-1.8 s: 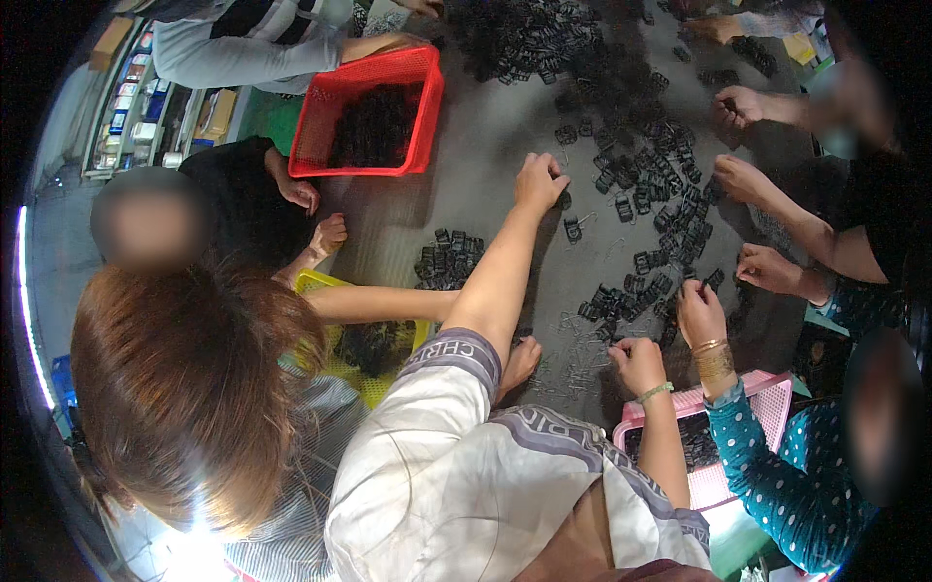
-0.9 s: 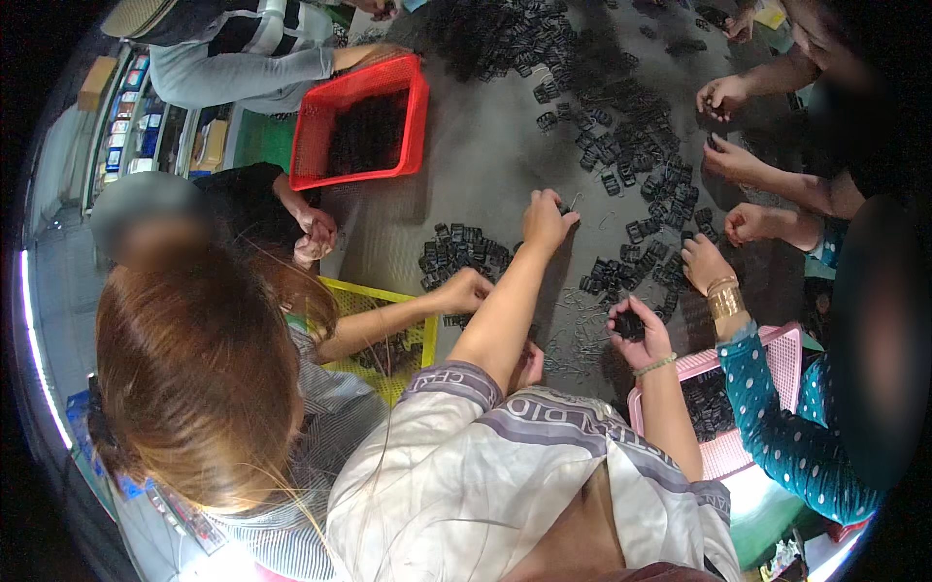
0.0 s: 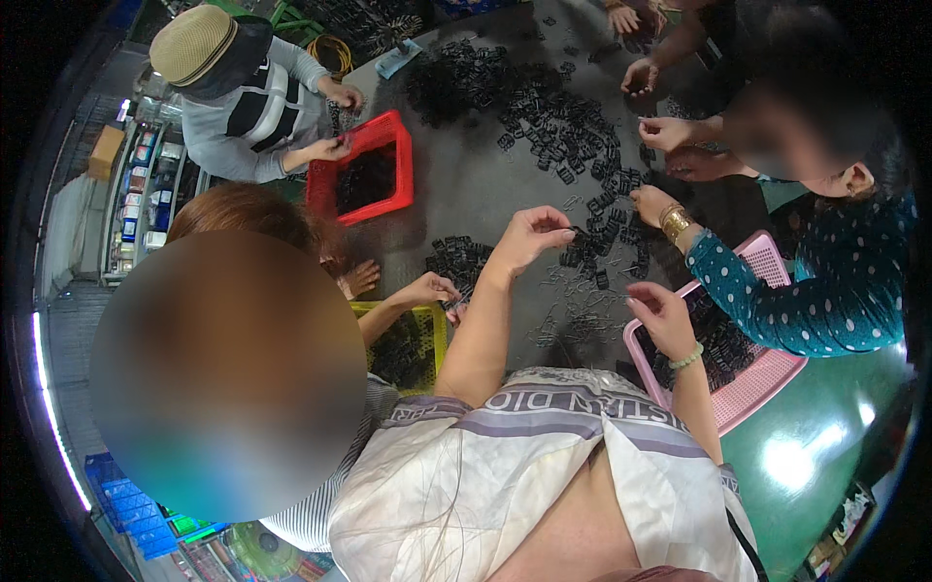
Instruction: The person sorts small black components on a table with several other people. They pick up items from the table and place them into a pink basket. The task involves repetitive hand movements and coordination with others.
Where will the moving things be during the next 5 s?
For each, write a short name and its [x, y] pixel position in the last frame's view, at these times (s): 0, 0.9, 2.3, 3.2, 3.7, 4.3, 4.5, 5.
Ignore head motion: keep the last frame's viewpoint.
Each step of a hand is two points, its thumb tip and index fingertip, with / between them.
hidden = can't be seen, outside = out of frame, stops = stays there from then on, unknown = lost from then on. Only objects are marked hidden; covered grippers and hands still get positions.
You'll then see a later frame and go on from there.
black buckle with metal pin: [575, 233] [616, 281] [642, 298] hidden hidden hidden hidden hidden
black plastic buckle: hidden hidden [572, 255] [574, 259] [591, 268] [599, 259] [580, 252] hidden
left hand: [570, 238]/[568, 229] [606, 291]/[613, 268] [565, 254]/[574, 239] [572, 262]/[573, 253] [587, 269]/[588, 257] [595, 245]/[596, 241] [589, 240]/[594, 234] [612, 276]/[614, 270]
right hand: [631, 305]/[633, 291] [618, 291]/[622, 290] [653, 294]/[649, 288] [627, 294]/[625, 289] [599, 287]/[598, 281] [623, 280]/[613, 265] [619, 270]/[616, 263] [633, 258]/[629, 260]

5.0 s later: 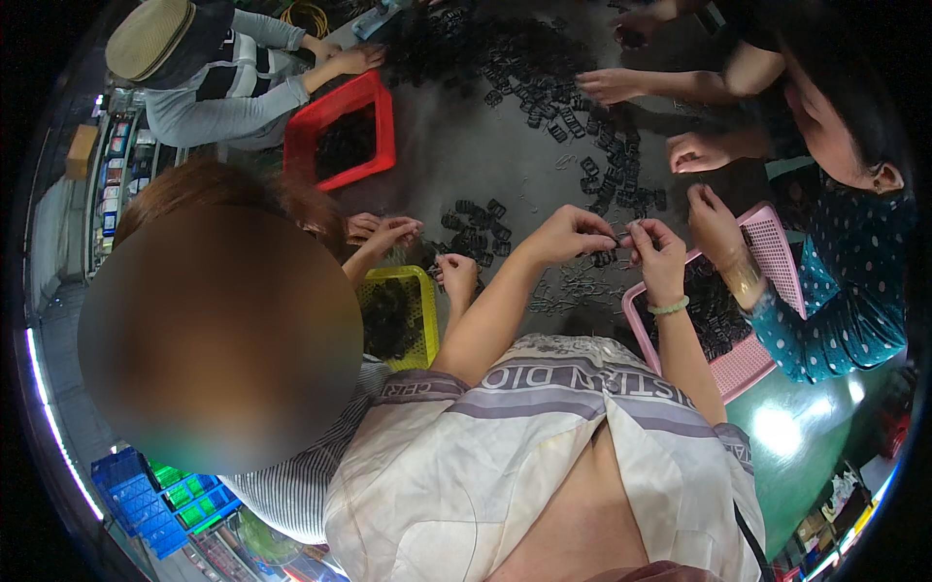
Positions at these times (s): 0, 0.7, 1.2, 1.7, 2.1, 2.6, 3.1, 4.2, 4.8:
small bunch of black buckles: hidden hidden hidden hidden [581, 211] [577, 241] [601, 215] [607, 219] [604, 227]
left hand: [609, 245]/[611, 238] [606, 260]/[596, 246] [602, 250]/[594, 239] [595, 231]/[590, 228] [599, 224]/[593, 213] [595, 219]/[597, 219] [626, 227]/[627, 223] [630, 213]/[631, 206] [630, 230]/[629, 221]
right hand: [633, 227]/[628, 229] [622, 232]/[622, 239] [615, 237]/[618, 241] [617, 244]/[620, 246] [626, 241]/[623, 248] [624, 251]/[617, 246] [634, 248]/[628, 243] [652, 222]/[649, 220] [657, 235]/[650, 237]

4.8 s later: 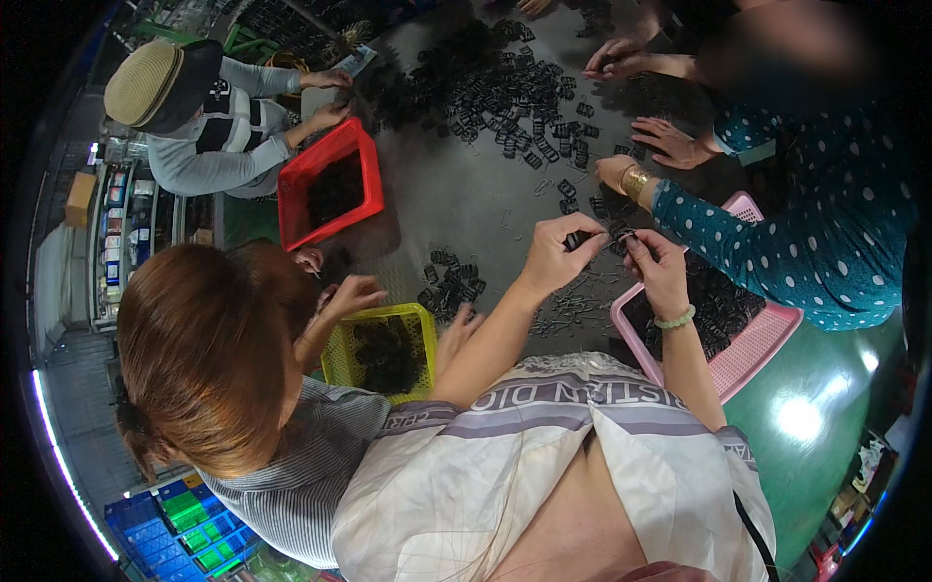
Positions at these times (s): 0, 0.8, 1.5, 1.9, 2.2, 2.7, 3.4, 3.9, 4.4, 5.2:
small bunch of black buckles: [577, 240] [573, 218] [573, 230] [581, 240] hidden hidden hidden [651, 295] hidden hidden
left hand: [601, 239]/[599, 231] [599, 224]/[597, 224] [599, 232]/[597, 224] [591, 243]/[589, 233] [580, 262]/[581, 251] [578, 290]/[575, 287] [565, 283]/[557, 278] [648, 305]/[653, 283] [576, 267]/[572, 248] [523, 249]/[518, 243]
right hand: [628, 239]/[622, 243] [610, 239]/[606, 234] [622, 233]/[621, 237] [618, 241]/[625, 238] [622, 258]/[623, 248] [613, 276]/[612, 265] [605, 273]/[605, 271] [682, 295]/[690, 285] [637, 275]/[641, 264] [598, 247]/[603, 235]

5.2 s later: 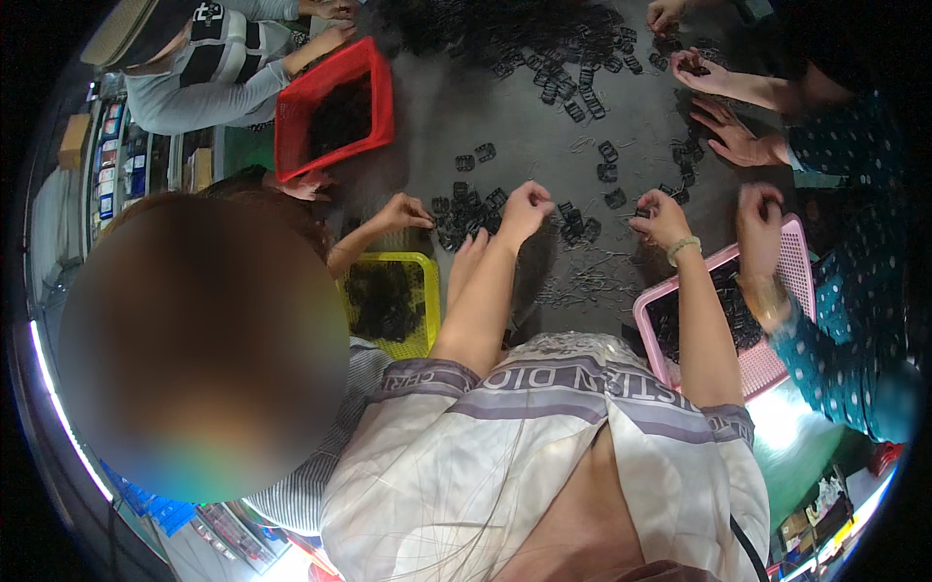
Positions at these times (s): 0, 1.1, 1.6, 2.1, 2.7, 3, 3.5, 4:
handful of black plastic buckles: hidden [558, 224] [547, 200] [578, 201] [584, 207] [620, 211] [717, 320] hidden
black plastic buckle: hidden hidden [579, 220] [606, 227] [627, 222] [651, 240] hidden hidden
left hand: [553, 209]/[548, 201] [563, 230]/[544, 219] [553, 195]/[549, 187] [586, 208]/[583, 196] [586, 214]/[579, 202] [625, 224]/[621, 216] [673, 231]/[671, 223] [608, 216]/[608, 206]
right hand: [637, 228]/[643, 215] [598, 235]/[608, 234] [587, 229]/[582, 213] [620, 227]/[622, 223] [639, 227]/[643, 228] [661, 230]/[656, 229] [732, 302]/[716, 298] [686, 288]/[687, 280]

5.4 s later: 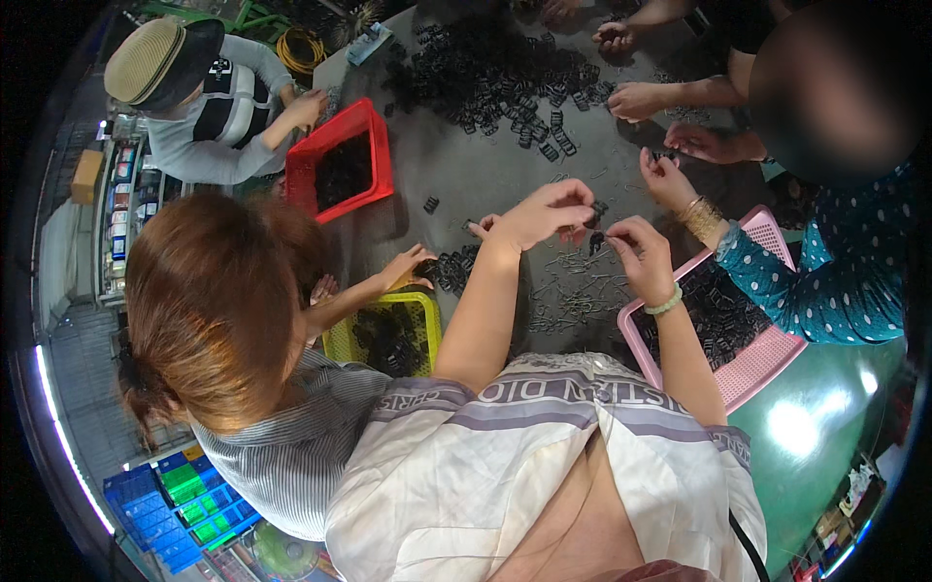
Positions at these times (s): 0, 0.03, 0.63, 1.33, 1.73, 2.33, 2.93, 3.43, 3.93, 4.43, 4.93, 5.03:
small bunch of black buckles: [594, 212] [590, 213] [598, 227] [590, 215] [594, 218] [590, 233] [598, 227] hidden hidden hidden hidden hidden
black plastic buckle: [596, 242] [599, 240] [607, 237] [616, 232] [620, 238] hidden hidden hidden hidden hidden hidden hidden
pile of small metal pins: [571, 298] [571, 298] [571, 298] [571, 298] [571, 298] [571, 298] [571, 298] [571, 298] [571, 298] [569, 300] [602, 257] [603, 253]
left hand: [588, 216]/[587, 212] [583, 211]/[585, 208] [615, 240]/[612, 227] [615, 218]/[607, 219] [608, 226]/[602, 223] [608, 218]/[603, 229] [616, 241]/[610, 234] [667, 309]/[665, 287] [555, 287]/[535, 272] [575, 325]/[541, 287] [614, 272]/[596, 235] [577, 231]/[548, 205]
right hand: [615, 243]/[613, 233] [615, 243]/[613, 234] [631, 237]/[631, 240] [627, 237]/[628, 237] [628, 240]/[627, 244] [635, 232]/[634, 233] [636, 233]/[633, 240] [691, 269]/[687, 278] [673, 348]/[680, 334] [656, 372]/[653, 332] [666, 381]/[660, 341] [664, 383]/[660, 343]

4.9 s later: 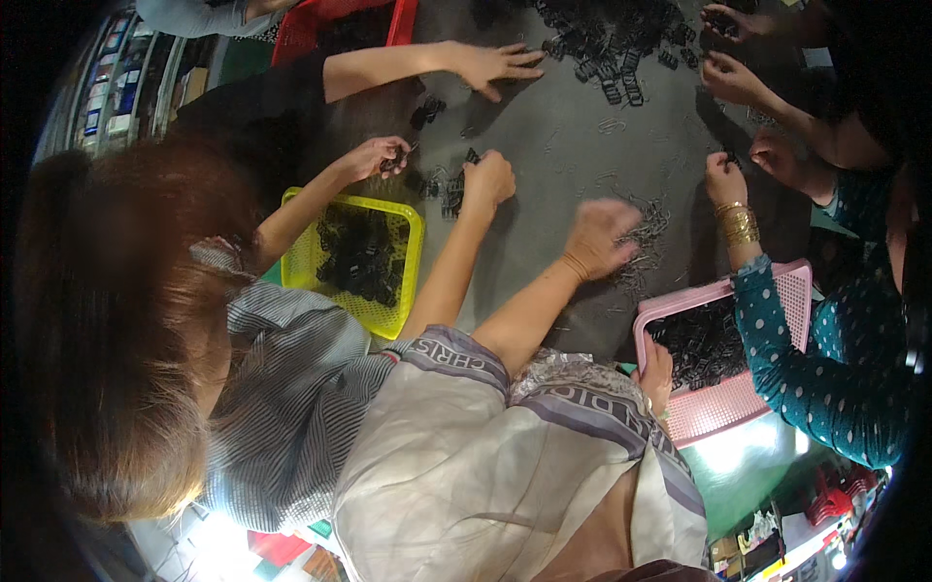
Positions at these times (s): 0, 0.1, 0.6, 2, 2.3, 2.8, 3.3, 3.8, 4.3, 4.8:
small bunch of black buckles: hidden hidden hidden hidden hidden hidden [559, 173] [561, 174] [557, 177] [567, 203]
black plastic buckle: hidden hidden hidden hidden hidden hidden [608, 228] [611, 234] [611, 235] [634, 229]
left hand: [626, 246]/[621, 200] [602, 189]/[581, 149] [668, 177]/[670, 151] [624, 145]/[631, 126] [633, 141]/[639, 133] [608, 192]/[602, 176] [579, 168]/[579, 171] [575, 160]/[578, 159] [572, 174]/[572, 177] [594, 172]/[600, 195]
right hand: [637, 372]/[647, 333] [634, 372]/[645, 334] [630, 364]/[641, 330] [653, 286]/[655, 280] [631, 293]/[636, 286] [616, 219]/[626, 204] [613, 232]/[613, 224] [613, 239]/[619, 225] [618, 240]/[623, 228] [638, 236]/[633, 222]

